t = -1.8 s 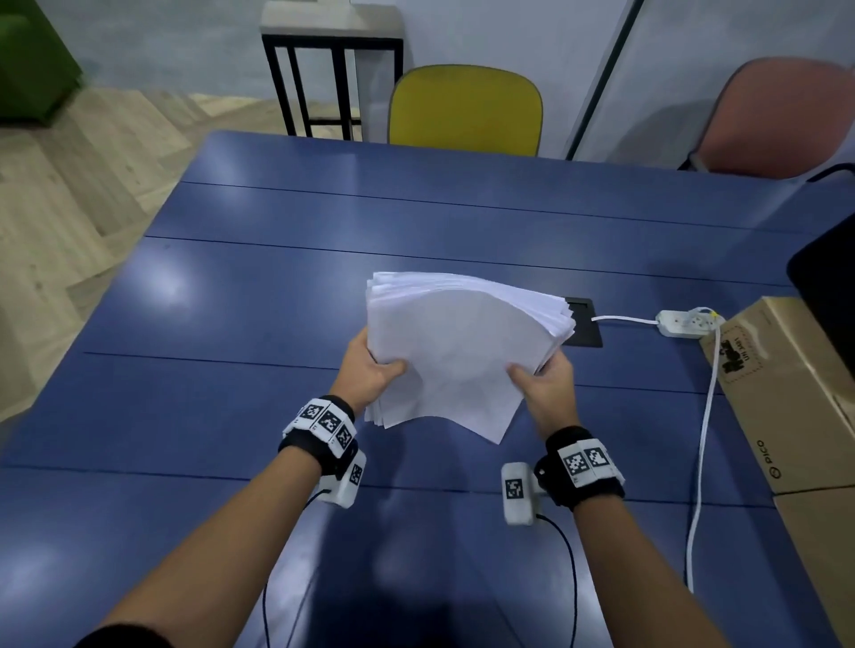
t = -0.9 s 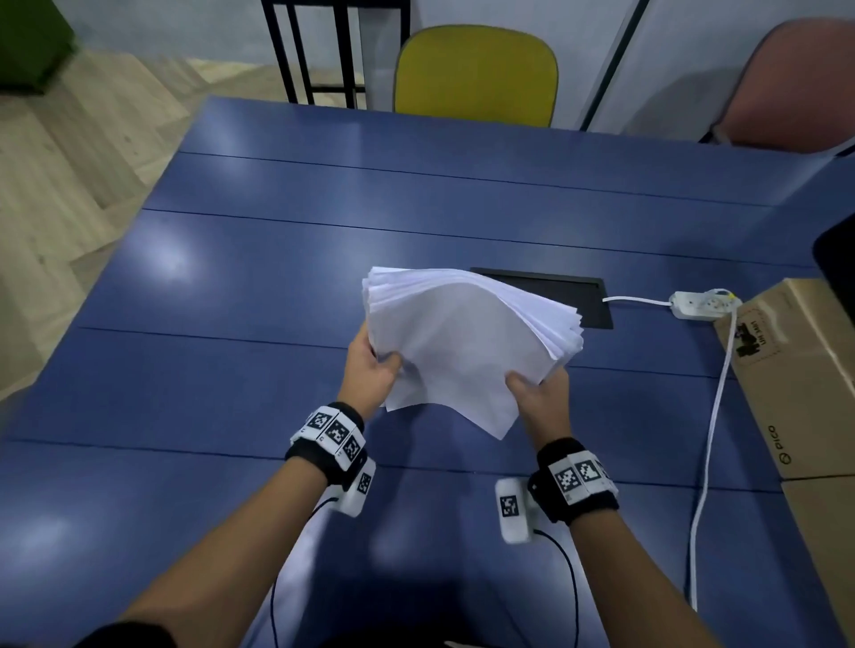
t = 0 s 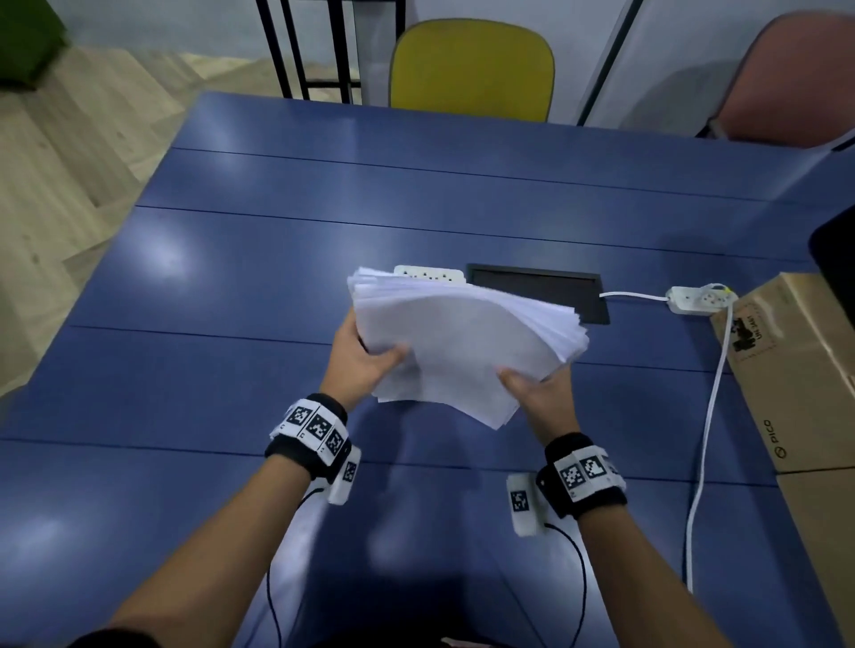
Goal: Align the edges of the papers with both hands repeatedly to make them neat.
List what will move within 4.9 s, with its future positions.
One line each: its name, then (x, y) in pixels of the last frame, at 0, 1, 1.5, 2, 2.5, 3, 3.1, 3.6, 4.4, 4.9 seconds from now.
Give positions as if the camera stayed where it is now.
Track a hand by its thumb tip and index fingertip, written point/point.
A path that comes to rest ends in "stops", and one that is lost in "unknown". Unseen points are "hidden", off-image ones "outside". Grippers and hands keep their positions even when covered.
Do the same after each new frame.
stack of white papers: (462, 342) (498, 372) (485, 357) (466, 361) (463, 373) (461, 359) (461, 372) (461, 356) (474, 358) (457, 370)
left hand: (408, 346)/(393, 311) (413, 360)/(402, 353) (400, 366)/(393, 335) (382, 369)/(375, 342) (379, 369)/(376, 352) (366, 359)/(366, 332) (370, 371)/(365, 334) (409, 336)/(404, 324) (405, 320)/(388, 289) (404, 356)/(405, 330)
right hand: (499, 368)/(508, 343) (555, 351)/(565, 349) (573, 361)/(583, 332) (537, 388)/(547, 370) (555, 390)/(557, 369) (558, 381)/(563, 360) (555, 392)/(562, 367) (560, 397)/(568, 377) (535, 335)/(546, 320) (541, 362)/(546, 341)

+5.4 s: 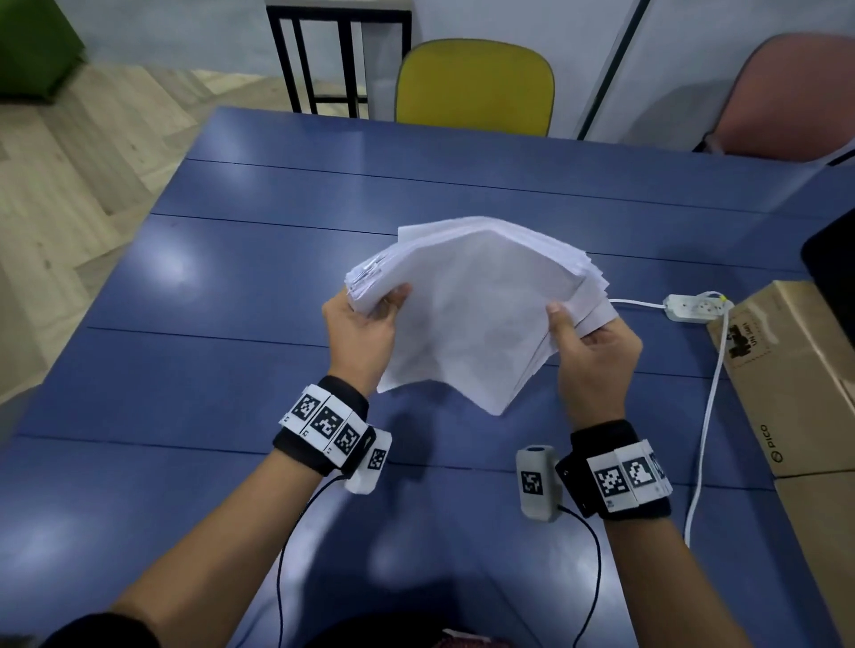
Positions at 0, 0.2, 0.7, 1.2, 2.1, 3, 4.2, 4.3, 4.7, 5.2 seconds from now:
stack of white papers: (477, 307) (474, 318) (479, 348) (476, 349) (455, 352) (465, 348) (486, 315) (491, 312) (475, 351) (474, 321)
left hand: (406, 289)/(401, 269) (409, 308)/(401, 288) (429, 358)/(423, 313) (423, 353)/(419, 314) (427, 348)/(425, 317) (429, 341)/(429, 311) (430, 286)/(422, 263) (428, 294)/(415, 268) (400, 350)/(416, 310) (410, 300)/(403, 270)
right hand: (552, 306)/(555, 306) (550, 323)/(551, 305) (543, 360)/(537, 335) (553, 367)/(543, 339) (420, 298)/(426, 301) (454, 356)/(447, 290) (541, 304)/(557, 272) (548, 321)/(571, 286) (543, 374)/(542, 338) (535, 328)/(539, 303)

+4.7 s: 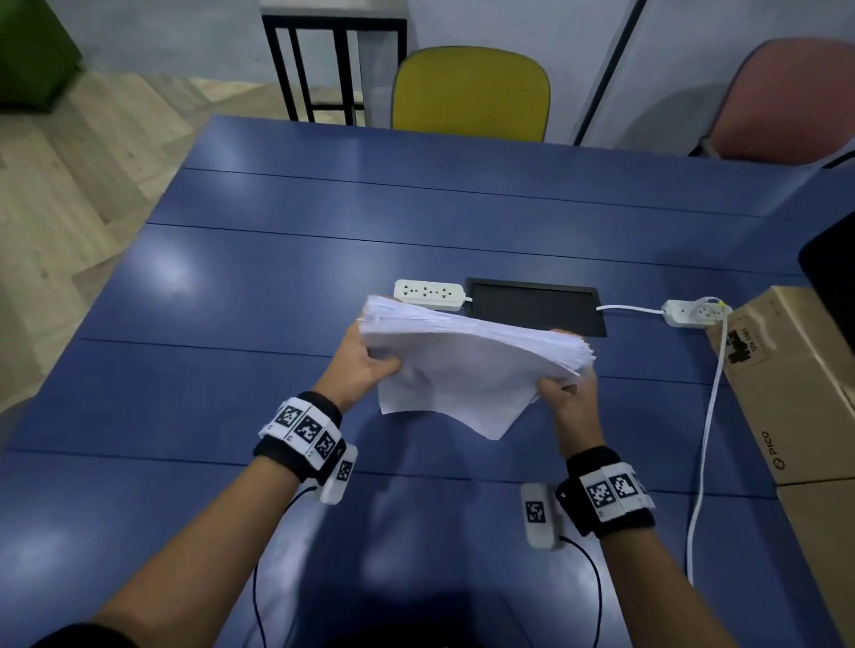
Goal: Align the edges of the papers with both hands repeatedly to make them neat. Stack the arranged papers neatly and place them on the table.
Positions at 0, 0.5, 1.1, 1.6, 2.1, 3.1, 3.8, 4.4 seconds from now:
stack of white papers: (472, 362) (470, 331) (465, 370) (465, 341) (491, 338) (484, 395) (452, 374) (456, 365)
left hand: (395, 362)/(411, 321) (405, 311)/(398, 281) (391, 366)/(402, 324) (404, 352)/(403, 322) (419, 370)/(424, 335) (376, 382)/(372, 340) (375, 385)/(369, 366) (370, 369)/(366, 356)
right hand: (541, 385)/(539, 349) (532, 339)/(536, 313) (550, 369)/(547, 348) (515, 363)/(520, 342) (514, 388)/(525, 367) (562, 395)/(566, 382) (523, 411)/(529, 392) (518, 416)/(528, 405)

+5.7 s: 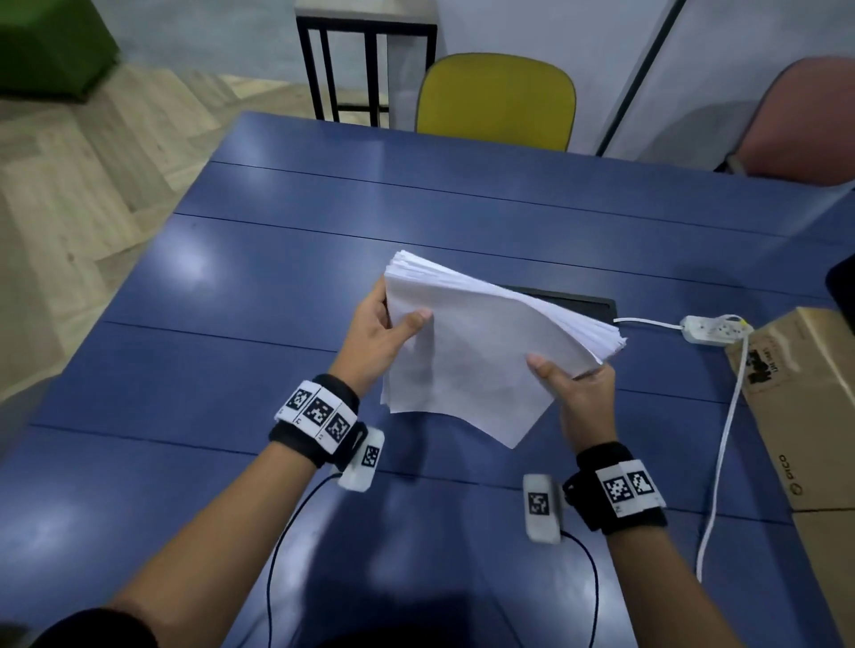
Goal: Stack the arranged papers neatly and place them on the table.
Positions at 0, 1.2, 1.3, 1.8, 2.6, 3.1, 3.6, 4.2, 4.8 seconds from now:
stack of white papers: (484, 347) (469, 355) (469, 355) (472, 356) (472, 356) (474, 362) (533, 344) (491, 357) (496, 362)
single white paper sheet: hidden hidden hidden (381, 338) (366, 344) (366, 353) (324, 335) (460, 266) hidden
left hand: (423, 316)/(416, 286) (377, 366)/(380, 360) (375, 364)/(381, 357) (366, 348)/(372, 342) (376, 353)/(374, 334) (372, 352)/(371, 340) (280, 321)/(281, 311) (414, 332)/(429, 314) (446, 368)/(441, 332)
right hand: (527, 362)/(534, 354) (508, 365)/(528, 352) (508, 366)/(520, 350) (513, 368)/(521, 348) (511, 368)/(519, 351) (514, 360)/(519, 343) (579, 350)/(587, 339) (541, 351)/(556, 324) (543, 355)/(559, 341)

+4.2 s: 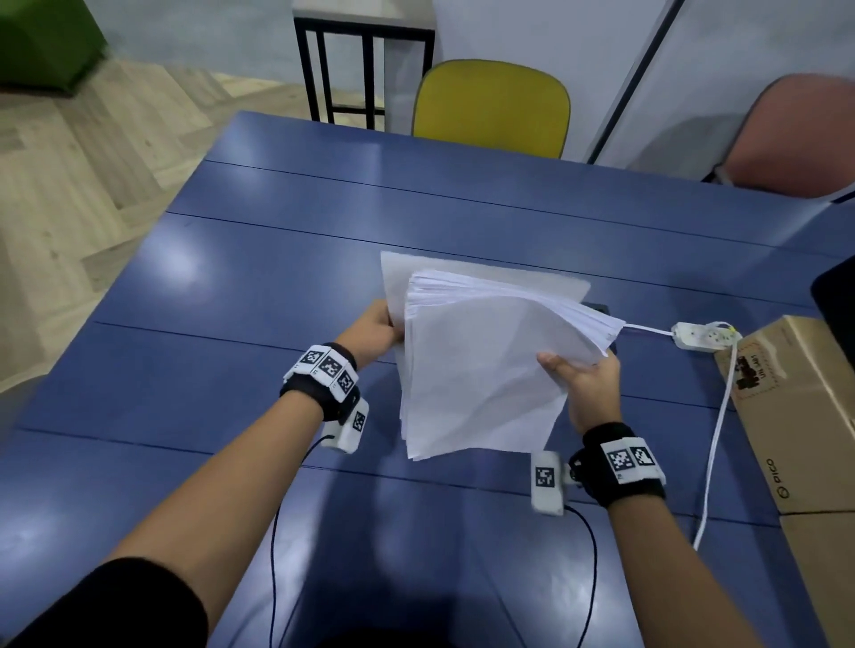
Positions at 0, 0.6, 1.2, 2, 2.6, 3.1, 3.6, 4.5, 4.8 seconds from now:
stack of white papers: (492, 362) (496, 366) (504, 347) (481, 356) (484, 353) (480, 338) (472, 349) (372, 356) (347, 355)
left hand: (414, 336)/(430, 318) (447, 373)/(441, 337) (443, 324)/(444, 305) (406, 355)/(422, 314) (422, 372)/(426, 344) (422, 344)/(425, 317) (410, 348)/(408, 315) (328, 353)/(317, 337) (310, 349)/(299, 344)
right hand: (541, 356)/(556, 330) (543, 360)/(558, 346) (536, 349)/(546, 335) (540, 384)/(541, 366) (519, 407)/(521, 394) (522, 360)/(520, 344) (523, 370)/(516, 352) (418, 364)/(419, 334) (394, 347)/(394, 330)

